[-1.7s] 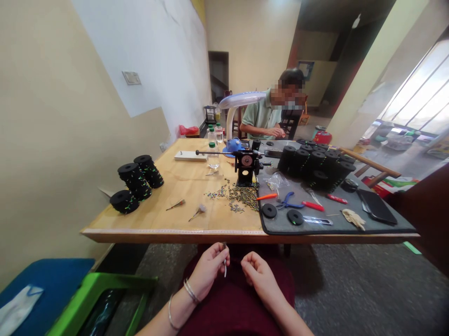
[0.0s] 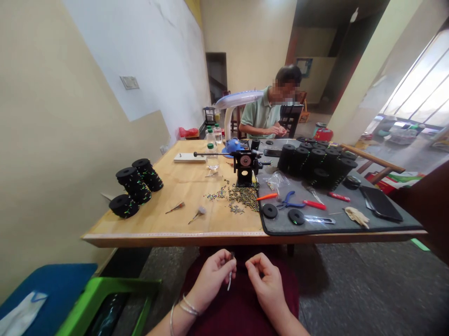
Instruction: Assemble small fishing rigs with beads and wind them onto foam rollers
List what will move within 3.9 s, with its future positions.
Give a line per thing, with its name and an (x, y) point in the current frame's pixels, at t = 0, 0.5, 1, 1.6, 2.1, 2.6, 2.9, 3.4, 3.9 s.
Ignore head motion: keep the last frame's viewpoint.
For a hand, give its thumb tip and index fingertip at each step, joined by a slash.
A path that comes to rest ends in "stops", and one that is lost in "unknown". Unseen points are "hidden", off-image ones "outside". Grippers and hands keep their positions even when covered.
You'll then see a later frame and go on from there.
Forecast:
right hand: (247, 262)/(248, 270) (245, 259)/(248, 268) (243, 261)/(244, 270) (242, 261)/(243, 271) (242, 255)/(241, 255) (239, 258)/(240, 262) (238, 260)/(240, 264) stops

